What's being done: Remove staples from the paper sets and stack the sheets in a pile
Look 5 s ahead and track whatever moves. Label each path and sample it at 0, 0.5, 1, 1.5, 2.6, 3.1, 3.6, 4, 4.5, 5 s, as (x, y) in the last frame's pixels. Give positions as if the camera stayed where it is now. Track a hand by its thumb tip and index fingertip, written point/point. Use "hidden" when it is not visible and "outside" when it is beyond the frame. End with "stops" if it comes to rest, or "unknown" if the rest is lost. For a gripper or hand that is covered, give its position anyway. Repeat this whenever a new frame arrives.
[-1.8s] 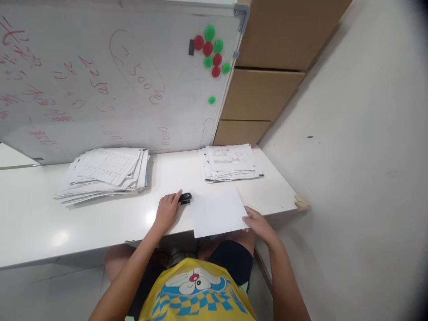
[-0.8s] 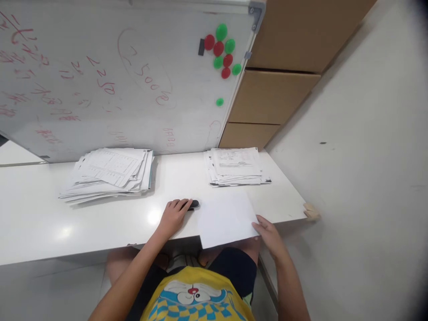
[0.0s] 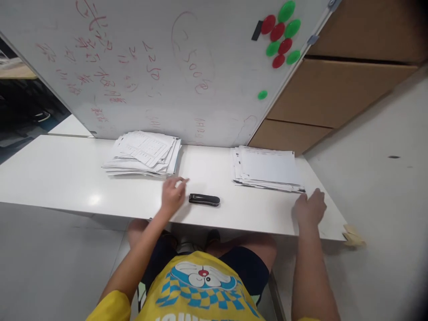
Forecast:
black stapler: (204, 200) (204, 200) (204, 200) (204, 200) (204, 200) (204, 200) (204, 200) (204, 200) (210, 194) (210, 192)
sheet printed with tables: (145, 148) (199, 173) (242, 214) (239, 210) (253, 198) (245, 207) (245, 211) (250, 216) (245, 218) (246, 218)
sheet with printed paragraphs: hidden (144, 146) (144, 146) (148, 146) (256, 204) (250, 208) (250, 211) (255, 214) (248, 217) (249, 218)
left hand: (182, 183)/(186, 176) (190, 200)/(202, 193) (166, 158)/(166, 149) (167, 161)/(169, 159) (231, 215)/(230, 197) (219, 206)/(221, 201) (213, 207)/(215, 203) (212, 204)/(212, 197) (212, 198)/(211, 188) (211, 196)/(208, 186)
right hand: (300, 192)/(313, 186) (251, 221)/(245, 208) (256, 222)/(257, 216) (255, 219)/(255, 213) unknown

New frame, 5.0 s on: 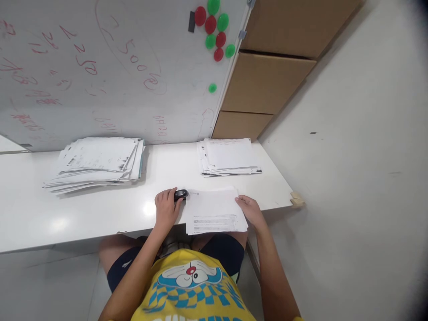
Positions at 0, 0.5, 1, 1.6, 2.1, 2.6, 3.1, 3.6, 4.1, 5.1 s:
sheet printed with tables: (215, 212) (212, 214) (209, 209) (213, 208) (213, 205) (213, 212) (231, 192) (227, 150) (228, 153) hidden
sheet with printed paragraphs: (215, 212) (212, 215) (209, 209) (222, 185) (213, 209) (216, 222) (233, 201) (228, 150) (230, 153) (230, 155)
faintly marked white sheet: hidden hidden hidden hidden hidden (98, 153) (98, 153) (98, 153) (98, 153) (106, 160)
left hand: (180, 198)/(177, 189) (178, 200)/(176, 191) (177, 200)/(180, 192) (177, 205)/(177, 196) (177, 204)/(178, 194) (197, 230)/(203, 232) (218, 200)/(220, 199) (215, 150)/(210, 152) (210, 146)/(206, 149) (132, 175)/(135, 165)
right hand: (235, 198)/(235, 204) (233, 199)/(229, 197) (229, 196)/(227, 198) (242, 171)/(237, 167) (222, 186)/(218, 181) (229, 198)/(225, 199) (249, 197)/(250, 191) (238, 188)/(242, 180) (236, 187)/(239, 179) (220, 201)/(220, 193)

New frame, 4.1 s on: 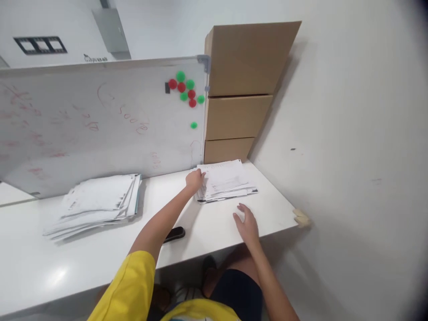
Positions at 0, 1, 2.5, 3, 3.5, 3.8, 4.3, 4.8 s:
faintly marked white sheet: (100, 194) (104, 202) (204, 233) (205, 233) (205, 235) (213, 234) (213, 238) (216, 236)
sheet with handwritten notes: hidden hidden (93, 197) (93, 197) (98, 201) (182, 236) (215, 243) (216, 235)
left hand: (203, 174)/(201, 177) (129, 213)/(132, 202) (115, 203)/(113, 199) (114, 206)/(114, 209) (131, 212)/(131, 210) (203, 259)/(203, 263) (215, 267)/(223, 254) (193, 240)/(194, 235)
right hand: (235, 214)/(237, 205) (219, 232)/(218, 222) (219, 246)/(222, 241) (221, 246)/(223, 242) (220, 248)/(222, 243) (225, 251)/(220, 245) (235, 252)/(233, 244) unknown

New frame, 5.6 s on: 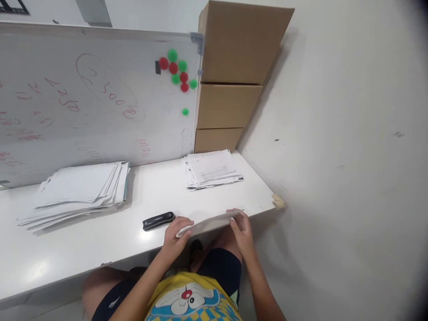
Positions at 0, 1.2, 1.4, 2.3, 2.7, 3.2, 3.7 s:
faintly marked white sheet: (208, 223) (204, 229) (204, 228) (198, 232) (220, 191) (209, 174) (208, 171)
sheet with handwritten notes: (208, 223) (203, 229) (204, 228) (198, 232) (220, 191) (209, 174) (209, 168)
left hand: (191, 227)/(194, 222) (165, 222)/(169, 211) (165, 222)/(170, 210) (160, 223)/(172, 212) (162, 222)/(170, 211) (161, 224)/(168, 213) (161, 225)/(168, 214)
right hand: (232, 218)/(234, 210) (221, 221)/(220, 219) (222, 220)/(222, 219) (214, 220)/(212, 218) (235, 184)/(236, 184) (217, 184)/(219, 178) (200, 185)/(213, 180)

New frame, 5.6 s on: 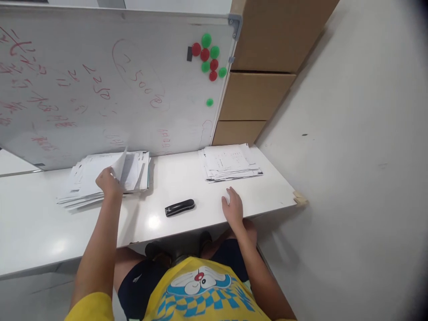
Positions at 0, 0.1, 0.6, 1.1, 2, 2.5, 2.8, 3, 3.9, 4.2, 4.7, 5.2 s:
white paper set with small heading: hidden (102, 170) (101, 175) (196, 206) (219, 209) (215, 206) (217, 206) (219, 209) (224, 217) (224, 217) (233, 158) (229, 159)
right hand: (225, 197)/(226, 189) (225, 197)/(226, 189) (225, 200)/(222, 193) (214, 223)/(208, 219) (238, 201)/(240, 193) (233, 200)/(230, 196) (234, 204)/(232, 200) (236, 207)/(234, 204) (239, 210)/(236, 207) (238, 209)/(235, 205) (250, 158)/(247, 156) (243, 164)/(248, 155)

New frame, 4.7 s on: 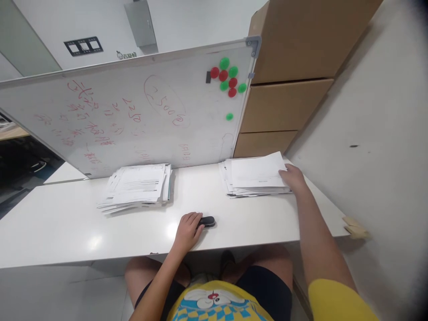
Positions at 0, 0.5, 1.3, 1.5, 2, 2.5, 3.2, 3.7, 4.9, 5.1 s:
sheet with printed lines: hidden hidden (135, 183) (134, 183) (135, 184) (135, 184) (135, 184) (133, 192) (248, 230) (248, 229)
left hand: (202, 225)/(204, 214) (190, 217)/(193, 208) (141, 198)/(143, 199) (145, 197)/(147, 200) (154, 199)/(147, 188) (151, 201)/(146, 189) (150, 202)/(147, 191) (157, 205)/(160, 202) (146, 199)/(144, 191) (149, 198)/(145, 189)
right hand: (279, 172)/(276, 170) (271, 178)/(277, 169) (267, 226)/(261, 219) (254, 225)/(248, 220) (252, 229)/(244, 226) (248, 231)/(242, 229) (247, 230)/(241, 230) (239, 232)/(234, 230) (262, 235)/(260, 226) (263, 235)/(261, 226)

